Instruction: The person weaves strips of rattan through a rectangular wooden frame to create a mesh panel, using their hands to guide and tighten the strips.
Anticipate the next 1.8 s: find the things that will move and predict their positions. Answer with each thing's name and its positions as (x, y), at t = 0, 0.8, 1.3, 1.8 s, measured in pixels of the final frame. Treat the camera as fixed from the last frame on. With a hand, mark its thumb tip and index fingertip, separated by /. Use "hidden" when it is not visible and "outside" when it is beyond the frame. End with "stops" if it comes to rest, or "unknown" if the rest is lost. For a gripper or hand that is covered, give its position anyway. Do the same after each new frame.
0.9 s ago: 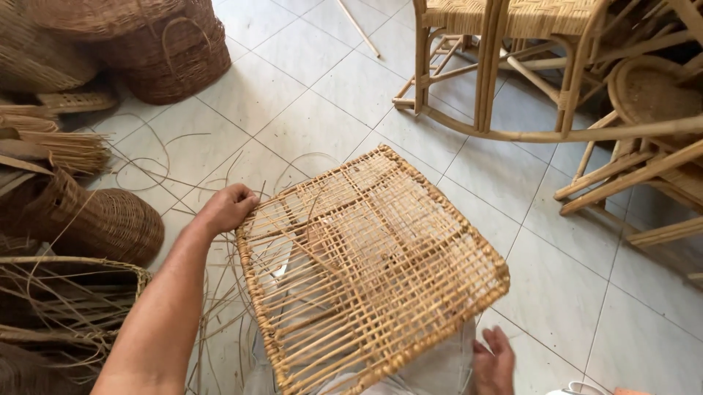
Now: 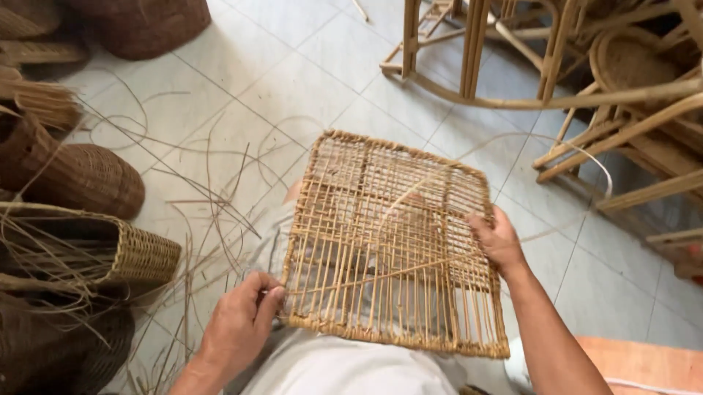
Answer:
long thin rattan weaving strip: (379, 276) (310, 281) (249, 272) (353, 286)
left hand: (278, 286)/(275, 297) (185, 267)/(179, 239) (196, 271)/(189, 263) (300, 274)/(300, 256)
right hand: (470, 214)/(481, 204) (397, 251)/(403, 220) (398, 253)/(398, 224) (405, 257)/(395, 250)

